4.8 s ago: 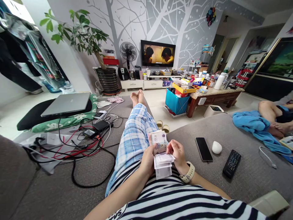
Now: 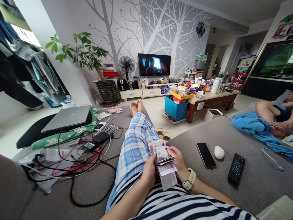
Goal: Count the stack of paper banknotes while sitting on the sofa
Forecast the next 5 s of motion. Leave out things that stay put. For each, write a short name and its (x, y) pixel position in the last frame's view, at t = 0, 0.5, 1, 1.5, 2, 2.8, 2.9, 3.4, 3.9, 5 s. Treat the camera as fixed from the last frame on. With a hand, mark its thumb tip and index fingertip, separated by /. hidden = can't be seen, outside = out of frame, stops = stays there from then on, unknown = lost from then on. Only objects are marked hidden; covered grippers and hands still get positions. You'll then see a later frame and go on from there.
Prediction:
left hand: (156, 153)/(159, 151) (157, 154)/(159, 151) (158, 155)/(160, 153) (157, 154)/(160, 154) (157, 153)/(159, 152) (155, 152)/(160, 151) (156, 152)/(161, 151) (160, 152)/(164, 154) (158, 154)/(161, 154) (159, 154)/(160, 154)

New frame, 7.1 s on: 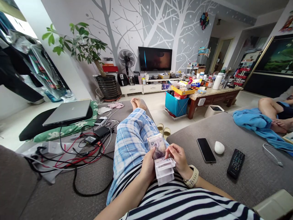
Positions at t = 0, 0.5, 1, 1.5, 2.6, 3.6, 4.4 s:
right hand: (169, 146)/(167, 153) (167, 146)/(171, 149) (166, 146)/(169, 151) (166, 146)/(168, 152) (166, 149)/(166, 152) (168, 147)/(166, 154) (165, 144)/(168, 151)

